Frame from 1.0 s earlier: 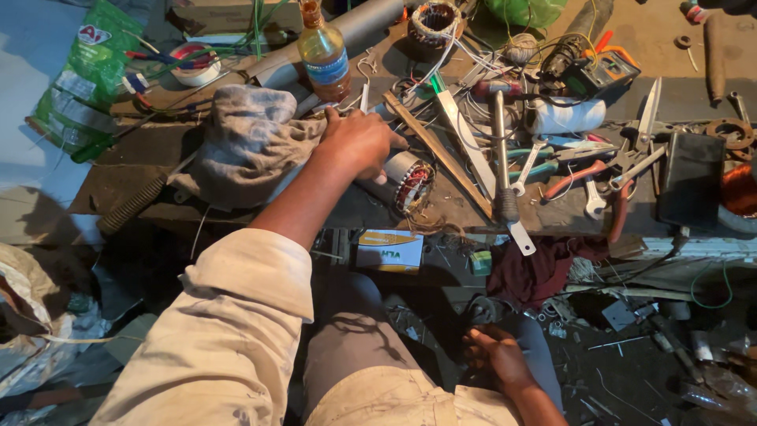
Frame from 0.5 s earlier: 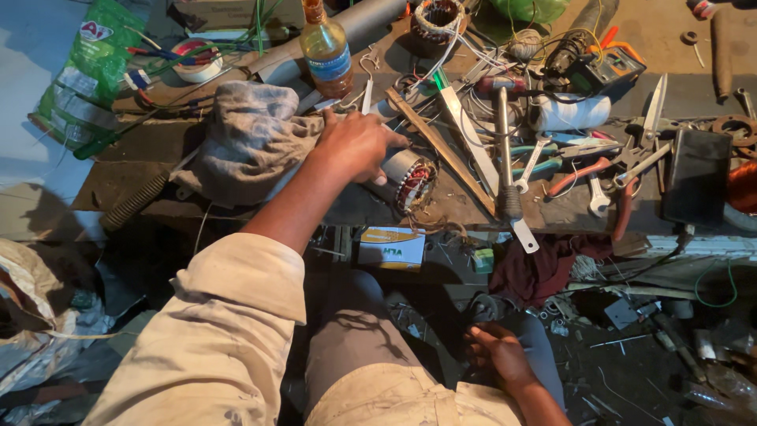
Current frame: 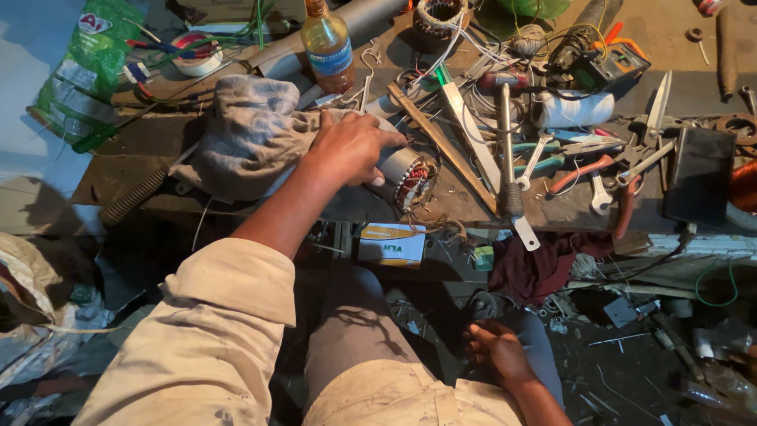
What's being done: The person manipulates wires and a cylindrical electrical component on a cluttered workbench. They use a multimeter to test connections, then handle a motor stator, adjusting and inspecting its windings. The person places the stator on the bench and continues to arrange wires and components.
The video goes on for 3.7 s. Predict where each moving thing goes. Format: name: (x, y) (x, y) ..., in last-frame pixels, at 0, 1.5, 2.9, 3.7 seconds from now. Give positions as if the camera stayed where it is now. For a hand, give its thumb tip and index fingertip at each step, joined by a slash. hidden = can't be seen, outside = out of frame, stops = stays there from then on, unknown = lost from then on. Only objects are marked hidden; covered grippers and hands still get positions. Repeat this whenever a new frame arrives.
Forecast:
cylindrical motor stator with copper windings: (395, 173) (373, 165) stops
left hand: (377, 183)/(403, 139) (373, 184)/(322, 114) (355, 189)/(336, 177) (383, 204)/(338, 154)

